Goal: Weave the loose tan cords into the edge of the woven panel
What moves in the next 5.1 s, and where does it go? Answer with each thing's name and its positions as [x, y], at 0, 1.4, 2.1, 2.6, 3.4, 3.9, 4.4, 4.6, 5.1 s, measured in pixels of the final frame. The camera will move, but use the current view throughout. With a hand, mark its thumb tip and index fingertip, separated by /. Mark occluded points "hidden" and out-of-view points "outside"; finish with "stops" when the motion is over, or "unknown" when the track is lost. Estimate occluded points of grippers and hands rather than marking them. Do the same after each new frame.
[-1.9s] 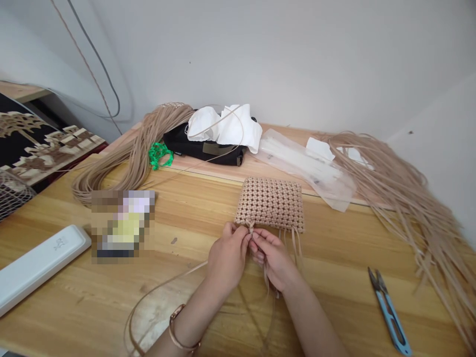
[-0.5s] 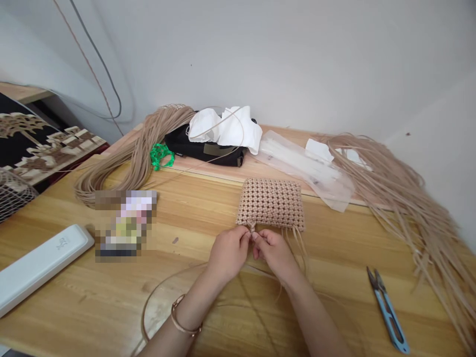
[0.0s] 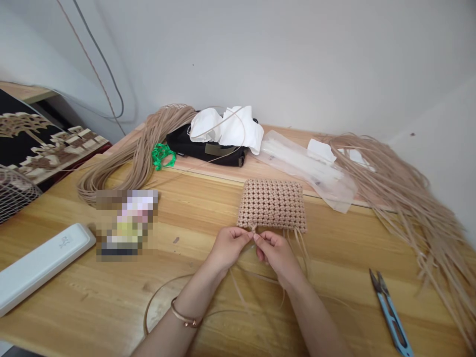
left hand: [256, 233]/[256, 241] [251, 253]/[255, 241] [255, 260]/[254, 245] [243, 264]/[253, 246] [206, 256]/[214, 258] [252, 235]/[250, 250] [262, 240]/[256, 254] [263, 241]/[252, 252] [259, 238]/[253, 250]
right hand: [253, 233]/[257, 246] [252, 232]/[255, 243] [252, 236]/[255, 243] [251, 237]/[254, 245] [253, 239]/[253, 245] [252, 239]/[252, 246] [253, 241]/[252, 248] [256, 247]/[254, 253] [260, 255]/[258, 258]

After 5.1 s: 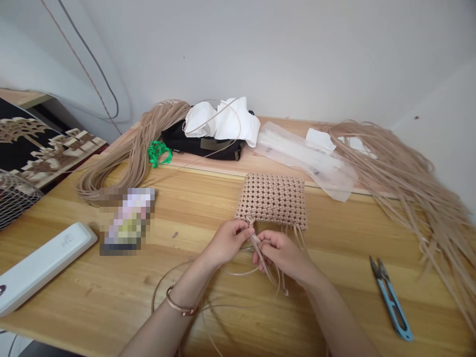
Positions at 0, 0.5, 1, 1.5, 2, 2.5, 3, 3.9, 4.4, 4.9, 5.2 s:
right hand: [257, 246]/[255, 249] [260, 241]/[255, 249] [263, 244]/[255, 239] [256, 243]/[258, 248] [274, 263]/[271, 265] unknown

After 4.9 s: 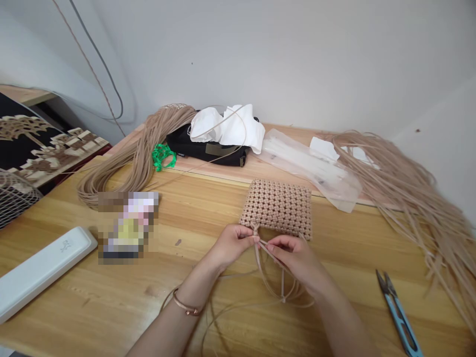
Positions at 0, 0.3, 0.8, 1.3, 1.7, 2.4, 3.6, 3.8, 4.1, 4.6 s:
right hand: [265, 245]/[265, 250] [266, 244]/[265, 249] [267, 244]/[265, 245] [277, 244]/[270, 245] [264, 242]/[257, 246] [257, 242]/[252, 242] [254, 247]/[253, 256] [255, 249]/[253, 256] [255, 247]/[256, 257] [255, 242]/[250, 243]

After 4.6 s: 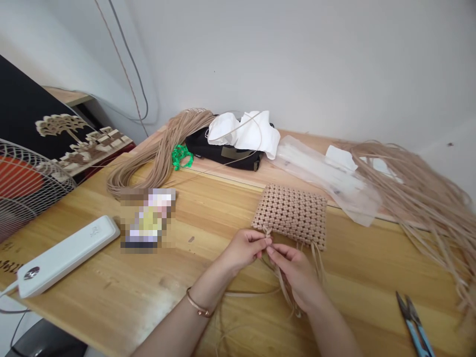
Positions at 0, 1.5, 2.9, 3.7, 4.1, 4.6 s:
left hand: [277, 239]/[271, 248] [276, 240]/[274, 248] [269, 246]/[273, 254] [276, 248]/[272, 255] [274, 247]/[269, 254] [268, 250]/[264, 259]
right hand: [268, 247]/[263, 247] [271, 244]/[269, 252] [268, 240]/[263, 245] [269, 243]/[266, 251] [269, 248]/[267, 251] [266, 251]/[268, 261]

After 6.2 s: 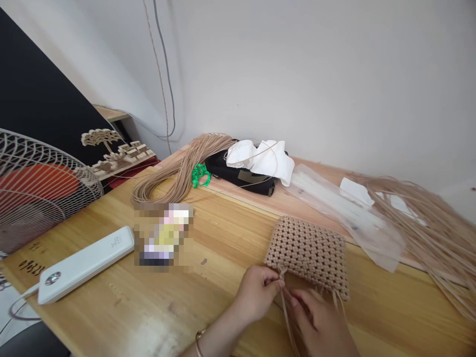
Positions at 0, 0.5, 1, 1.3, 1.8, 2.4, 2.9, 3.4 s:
right hand: [294, 299]/[286, 296] [184, 295]/[165, 254] [177, 294]/[159, 260] [183, 279]/[164, 252] [179, 287]/[163, 255] [179, 289]/[160, 257] stops

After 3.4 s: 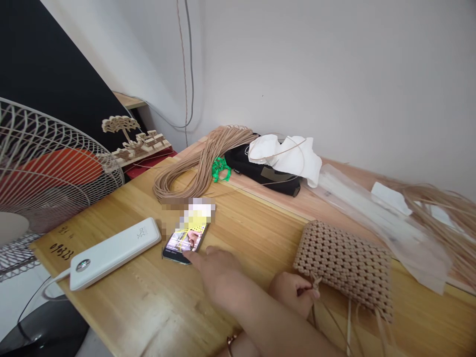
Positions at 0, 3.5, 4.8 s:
left hand: [316, 294]/[305, 304] [319, 289]/[315, 307] [327, 292]/[311, 306]
right hand: [205, 291]/[186, 253] [305, 300]/[291, 294] [331, 335]/[316, 317]

